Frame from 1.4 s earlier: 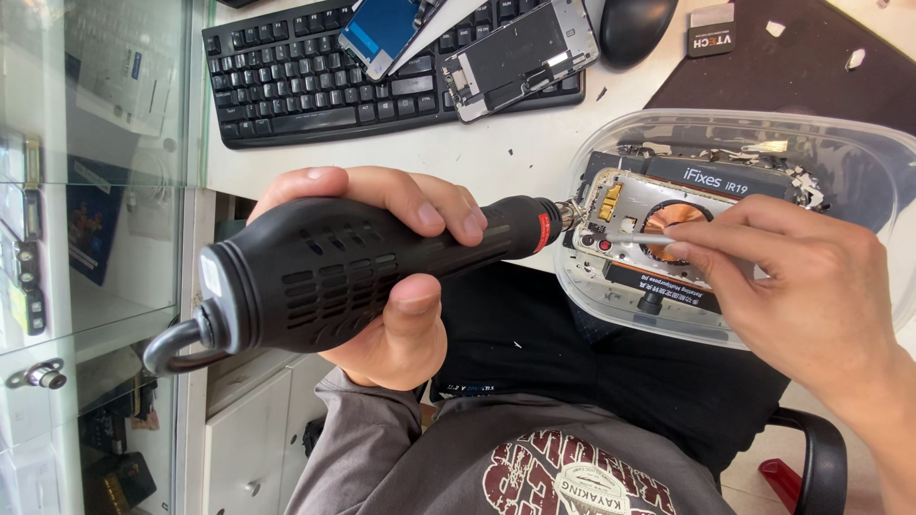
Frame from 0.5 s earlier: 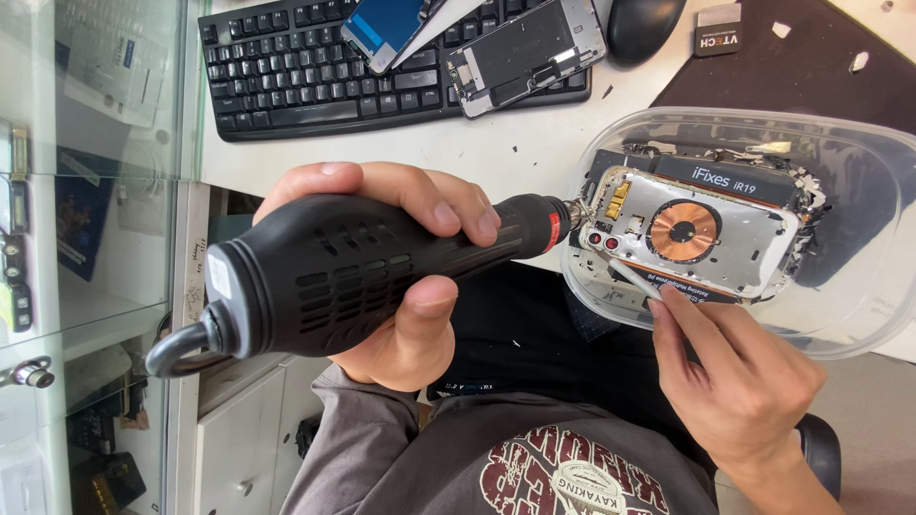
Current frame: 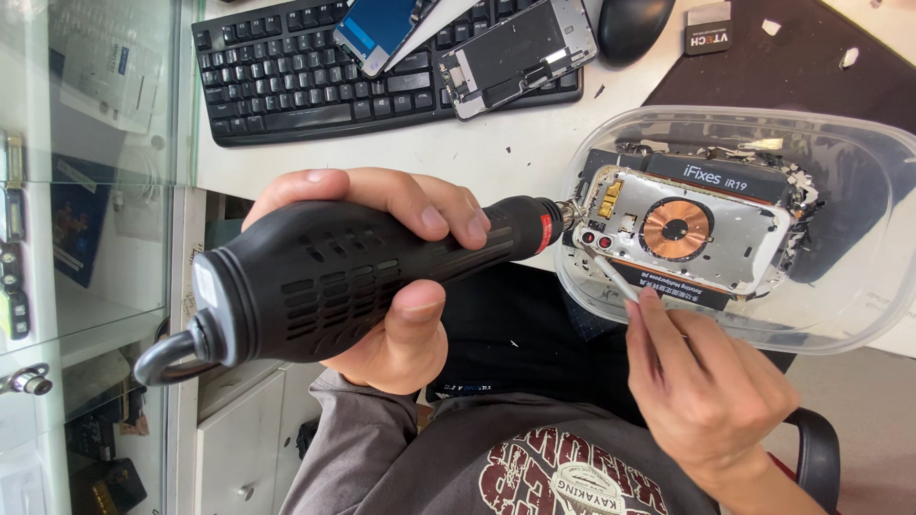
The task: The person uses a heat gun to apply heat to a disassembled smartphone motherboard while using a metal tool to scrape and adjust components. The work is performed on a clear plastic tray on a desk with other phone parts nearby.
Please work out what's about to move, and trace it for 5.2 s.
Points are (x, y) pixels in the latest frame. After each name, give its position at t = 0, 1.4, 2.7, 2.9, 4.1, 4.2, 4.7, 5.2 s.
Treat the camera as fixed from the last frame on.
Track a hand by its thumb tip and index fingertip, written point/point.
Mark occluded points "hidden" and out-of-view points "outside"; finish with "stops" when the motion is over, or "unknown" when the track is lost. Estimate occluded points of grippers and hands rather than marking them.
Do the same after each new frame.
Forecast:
silver metal scraping knife: (618, 279) (596, 277) (601, 270) (601, 271) (597, 274) (598, 273) (596, 261) (597, 255)
right hand: (639, 306)/(650, 292) (600, 313)/(607, 291) (607, 302)/(614, 280) (609, 304)/(614, 283) (599, 308)/(607, 284) (602, 307)/(608, 283) (612, 309)/(607, 272) (606, 290)/(613, 261)

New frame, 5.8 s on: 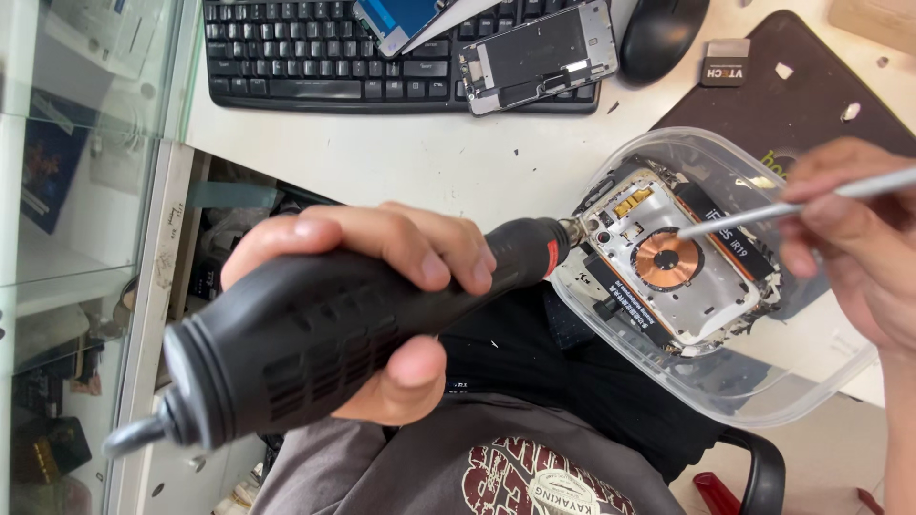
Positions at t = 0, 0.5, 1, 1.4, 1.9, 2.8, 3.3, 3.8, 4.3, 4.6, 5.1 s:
black heat gun: (372, 315) (392, 310) (452, 295) (455, 315) (466, 322) (478, 329) (438, 317) (404, 283) (383, 251) (389, 247) (385, 271)
silver metal scraping knife: (787, 209) (868, 329) (788, 425) (789, 429) (741, 432) (743, 421) (785, 351) (766, 163) (702, 139) (694, 142) (710, 173)
left hand: (430, 343)/(299, 219) (397, 351)/(295, 254) (438, 322)/(353, 236) (443, 342)/(365, 253) (451, 357)/(368, 259) (479, 374)/(381, 245) (451, 360)/(335, 222) (430, 355)/(311, 207) (416, 289)/(297, 213) (419, 289)/(295, 200) (394, 344)/(292, 216)
right hand: (826, 207)/(808, 214) (903, 374)/(909, 377) (814, 445)/(776, 409) (819, 426)/(777, 419) (778, 421)/(732, 411) (766, 420)/(728, 431) (812, 387)/(811, 357) (803, 150)/(826, 90) (707, 111)/(736, 57) (698, 118)/(730, 63) (713, 152)/(743, 136)

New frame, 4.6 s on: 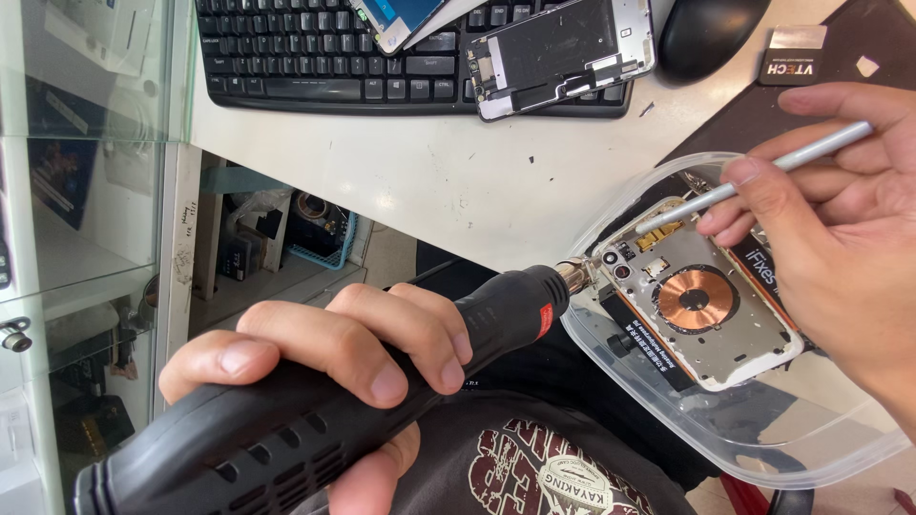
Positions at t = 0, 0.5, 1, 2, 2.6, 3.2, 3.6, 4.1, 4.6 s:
silver metal scraping knife: (737, 187) (752, 220) (743, 228) (734, 202) (698, 195) (705, 191) (699, 192) (704, 189) (695, 190)
left hand: (377, 458)/(237, 339) (350, 506)/(240, 341) (352, 493)/(244, 334) (360, 498)/(239, 330) (363, 490)/(246, 328) (375, 489)/(247, 331) (381, 479)/(244, 329) (386, 479)/(257, 327) (394, 474)/(252, 327)
right hand: (748, 162)/(800, 95) (759, 199)/(800, 181) (751, 218)/(797, 199) (747, 192)/(756, 187) (726, 174)/(719, 176) (727, 170)/(717, 175) (703, 175)/(703, 175) (727, 165)/(719, 167) (717, 170)/(713, 169)

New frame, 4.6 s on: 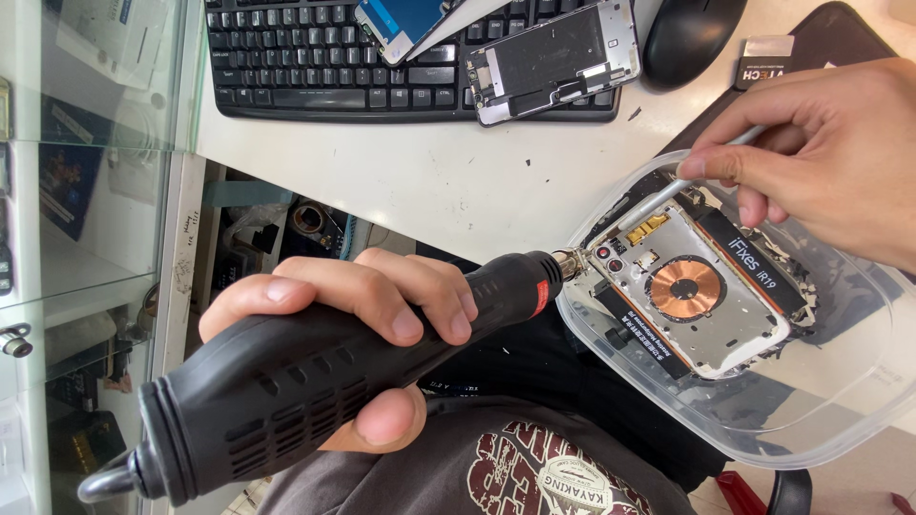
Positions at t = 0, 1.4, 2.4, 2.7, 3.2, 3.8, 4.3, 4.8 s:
silver metal scraping knife: (678, 183) (658, 177) (652, 191) (659, 188) (690, 197) (699, 206) (693, 209) (680, 211)
left hand: (398, 416)/(272, 275) (406, 401)/(279, 275) (418, 406)/(299, 289) stops
right hand: (698, 163)/(695, 164) (677, 149)/(682, 145) (662, 173)/(675, 161) (676, 162)/(685, 149) (707, 171)/(708, 165) (724, 180)/(728, 168) (714, 185)/(720, 173) (707, 194)/(711, 182)

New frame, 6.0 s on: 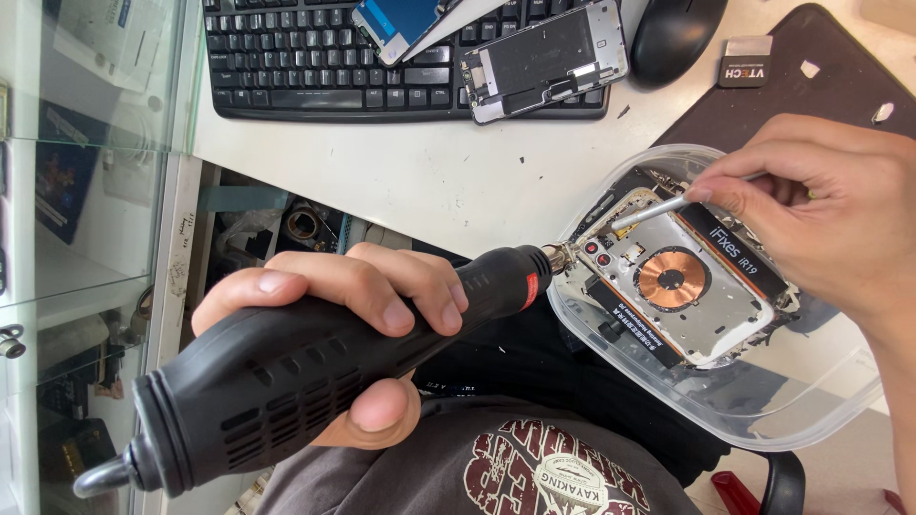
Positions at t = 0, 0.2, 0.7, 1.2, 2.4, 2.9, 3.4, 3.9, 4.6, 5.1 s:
black heat gun: (348, 345) (348, 346) (347, 345) (347, 347) (346, 372) (356, 379) (381, 341) (397, 337) (416, 348) (365, 337)
silver metal scraping knife: (673, 203) (673, 203) (671, 204) (664, 209) (669, 232) (765, 290) (742, 369) (787, 387) (742, 367) (753, 355)
left hand: (396, 398)/(267, 272) (396, 398)/(267, 272) (389, 400)/(267, 274) (392, 401)/(256, 274) (372, 413)/(241, 299) (382, 419)/(248, 298) (369, 434)/(260, 304) (392, 399)/(254, 284) (188, 408)/(216, 315) (166, 489)/(175, 336)
right hand: (697, 186)/(702, 174) (701, 183)/(701, 174) (700, 183)/(700, 173) (690, 194)/(693, 185) (694, 233)/(696, 219) (803, 303)/(801, 292) (781, 398)/(782, 392) (847, 419)/(830, 407) (752, 388)/(754, 371) (787, 386)/(777, 376)

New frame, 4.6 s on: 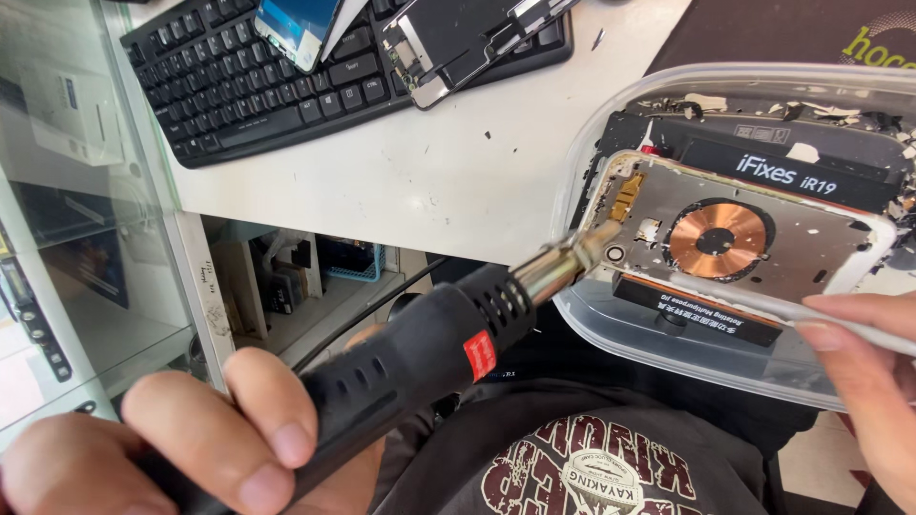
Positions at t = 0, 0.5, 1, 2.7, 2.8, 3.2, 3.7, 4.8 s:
black heat gun: (315, 422) (233, 435) (237, 416) (234, 361) (233, 362) (233, 363) (263, 307) (333, 246)
silver metal scraping knife: (809, 316) (824, 296) (846, 287) hidden (840, 241) (821, 256) (842, 262) hidden
left hand: outside outside outside/(26, 452) outside outside outside (4, 460)/(30, 329) (113, 298)/(149, 235)
right hand: (823, 342)/(826, 318) (875, 331)/(862, 317) (908, 335)/(886, 322) unknown

